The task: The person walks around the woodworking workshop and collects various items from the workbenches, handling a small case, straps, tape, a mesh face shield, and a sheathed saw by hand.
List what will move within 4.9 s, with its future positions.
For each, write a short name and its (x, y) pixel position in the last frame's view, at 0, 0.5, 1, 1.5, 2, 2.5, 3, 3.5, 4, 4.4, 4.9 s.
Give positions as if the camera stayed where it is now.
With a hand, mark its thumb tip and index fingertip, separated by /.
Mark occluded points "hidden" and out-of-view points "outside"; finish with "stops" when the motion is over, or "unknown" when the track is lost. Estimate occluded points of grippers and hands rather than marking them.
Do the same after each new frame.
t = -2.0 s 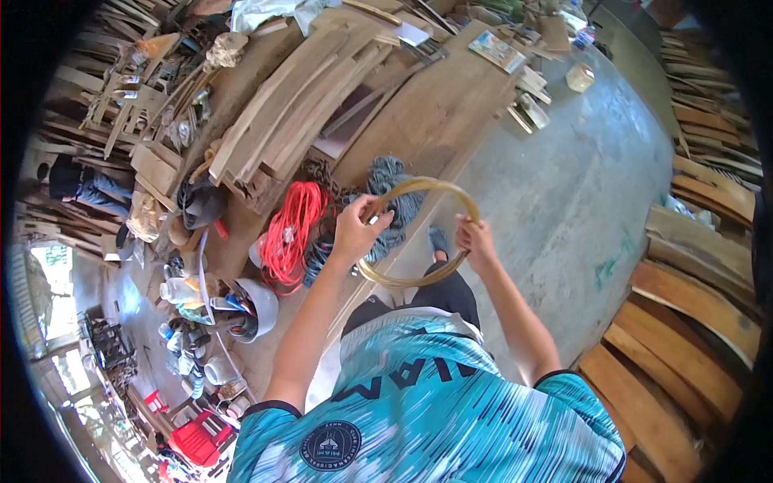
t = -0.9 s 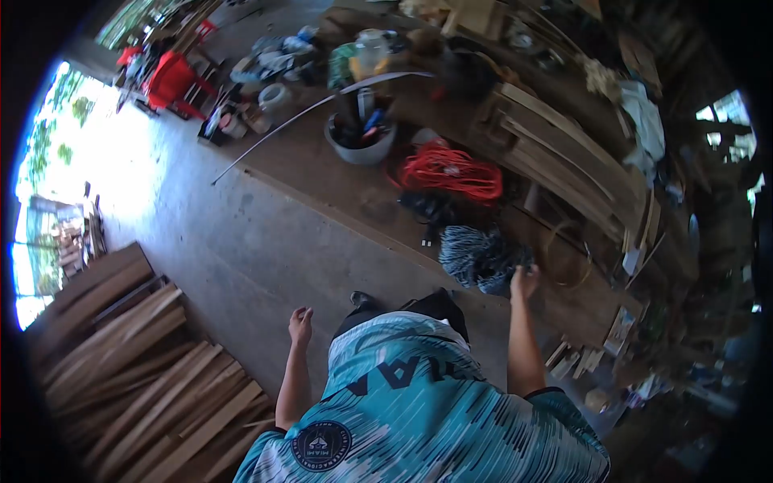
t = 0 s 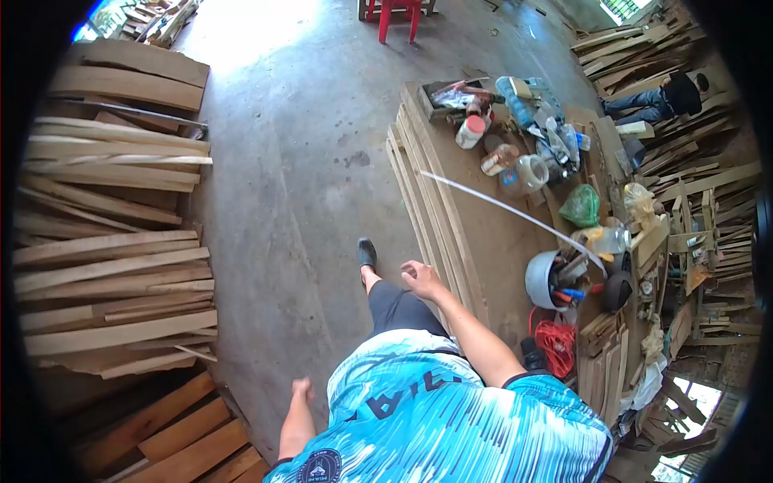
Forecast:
left hand: (311, 379)/(312, 383) (267, 206)/(267, 208) (239, 129)/(238, 135) (256, 46)/(255, 50) (271, 20)/(271, 24) outside outside outside outside outside outside
right hand: (406, 275)/(406, 269) (339, 104)/(340, 104) (391, 110)/(391, 114) (353, 32)/(354, 35) outside outside outside outside outside outside outside

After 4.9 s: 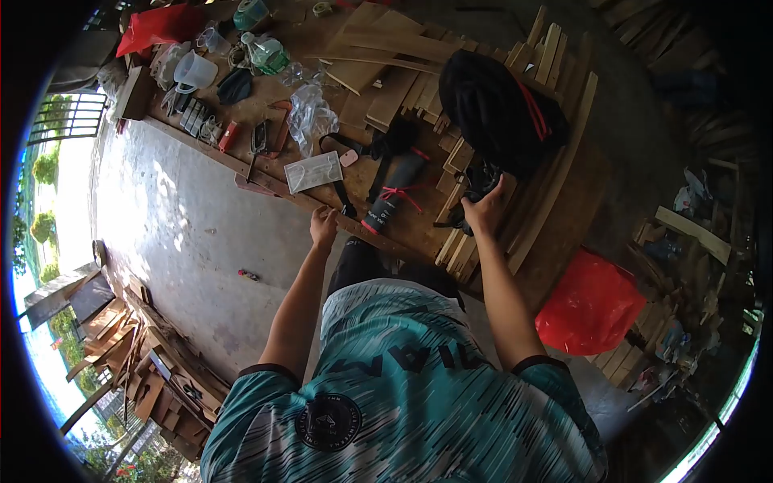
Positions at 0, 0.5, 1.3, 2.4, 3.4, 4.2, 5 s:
bundle of black straps: (475, 193) (482, 270) (457, 264) (466, 339) (449, 417) (495, 453) outside
small pink case: (348, 158) (346, 148) (342, 122) (472, 344) (518, 473) outside outside
left hand: (335, 207)/(326, 205) (355, 166)/(346, 150) (335, 109)/(357, 114) (477, 362)/(496, 332) (518, 470)/(527, 476) (549, 481)/outside outside
right hand: (466, 196)/(502, 175) (462, 264)/(504, 248) (431, 253)/(480, 236) (461, 358)/(499, 357) (455, 433)/(466, 444) (507, 473)/(506, 472) outside

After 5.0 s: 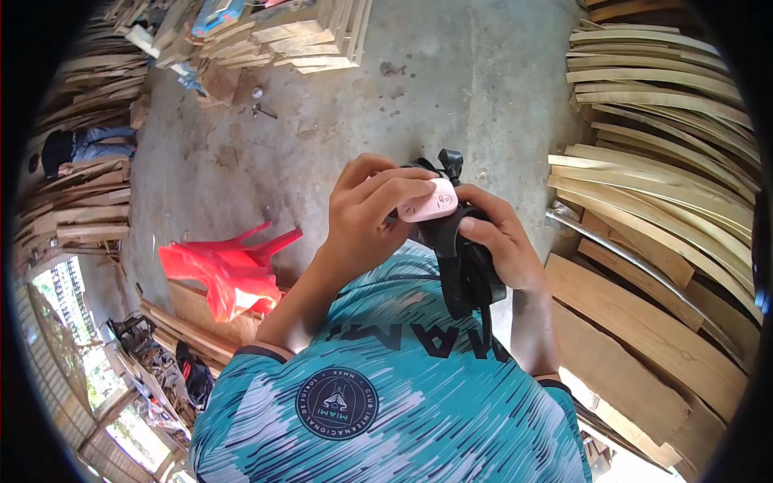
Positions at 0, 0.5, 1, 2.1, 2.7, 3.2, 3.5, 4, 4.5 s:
bundle of black straps: (461, 242) outside outside hidden hidden hidden hidden hidden hidden
small pink case: (428, 199) outside outside outside hidden hidden hidden hidden outside
left hand: (418, 205)/(427, 187) (464, 1)/(466, 2) outside outside unknown
right hand: (462, 222)/(443, 205) (490, 6)/(482, 19) outside outside unknown

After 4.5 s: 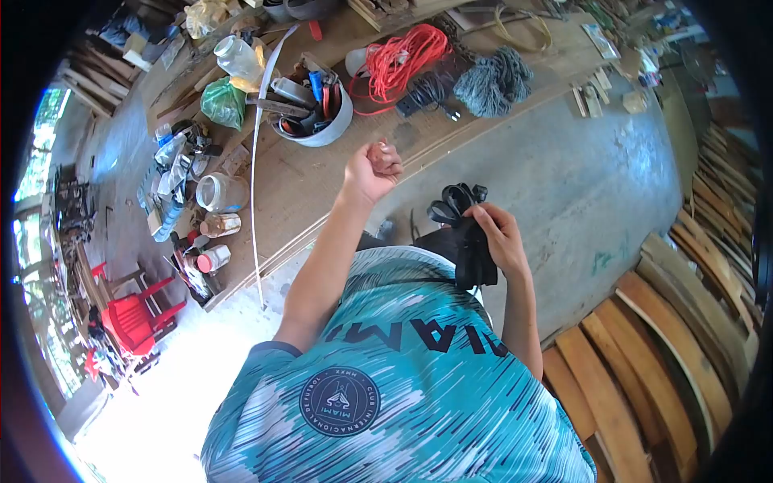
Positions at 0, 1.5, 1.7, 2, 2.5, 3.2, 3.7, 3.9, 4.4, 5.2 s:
bundle of black straps: (466, 232) (549, 90) (557, 74) (550, 55) (497, 31) (511, 36) (479, 26) (484, 29) (484, 29) hidden
small pink case: (383, 157) hidden hidden (490, 41) (522, 31) (514, 44) (511, 44) (509, 44) (512, 53) (331, 131)
left hand: (377, 142)/(378, 145) (463, 99)/(461, 110) (472, 82)/(475, 92) (477, 32)/(486, 30) (532, 30)/(510, 18) (520, 39)/(504, 35) (515, 35)/(508, 41) (517, 36)/(504, 39) (496, 45)/(489, 50) (410, 307)/(406, 299)
right hand: (477, 212)/(468, 223) (561, 58)/(553, 58) (566, 43)/(558, 43) (563, 32)/(557, 30) (509, 19)/(503, 14) (532, 19)/(526, 15) (496, 15)/(493, 4) (499, 11)/(487, 20) (506, 27)/(496, 47) (303, 102)/(305, 145)

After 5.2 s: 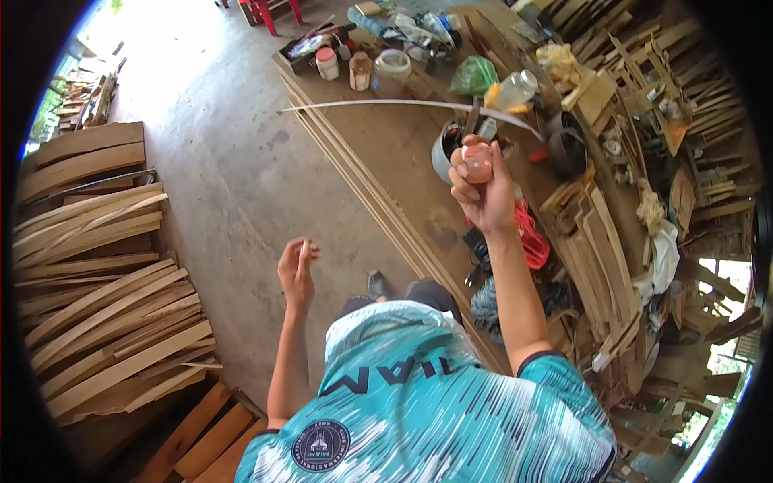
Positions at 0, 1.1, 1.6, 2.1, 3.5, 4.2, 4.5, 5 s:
small pink case: (477, 163) (313, 48) (228, 33) (238, 16) outside outside outside outside
left hand: (306, 246)/(311, 243) (259, 138)/(261, 141) (171, 131)/(173, 132) (160, 113)/(163, 114) (130, 76)/(132, 77) (137, 77)/(138, 77) (143, 61)/(144, 61) (146, 45)/(147, 46)
right hand: (499, 143)/(467, 143) (318, 34)/(308, 45) (233, 23)/(225, 32) (244, 7)/(237, 13) outside outside outside outside

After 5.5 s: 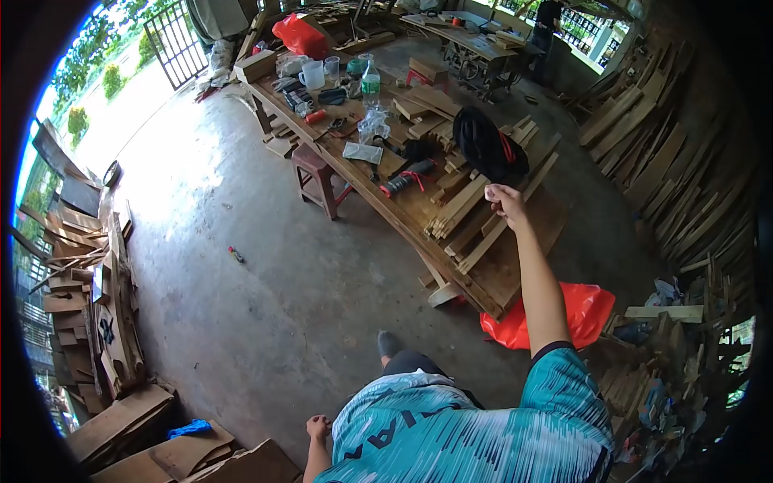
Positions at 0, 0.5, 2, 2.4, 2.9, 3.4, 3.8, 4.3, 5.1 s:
small pink case: (490, 192) (452, 128) (367, 97) (442, 23) hidden hidden hidden hidden hidden
left hand: (322, 414)/(324, 414) (293, 329)/(294, 330) (283, 169)/(283, 173) (299, 170)/(298, 175) (300, 164)/(300, 169) (301, 164)/(300, 169) (298, 167)/(298, 172) (275, 174)/(276, 179) (210, 206)/(211, 211)
right hand: (493, 187)/(491, 189) (459, 119)/(452, 125) (369, 91)/(368, 98) (457, 29)/(450, 37) (393, 129)/(398, 134) (388, 151)/(391, 156) (385, 152)/(387, 157) (361, 155)/(363, 160) (288, 142)/(293, 139)

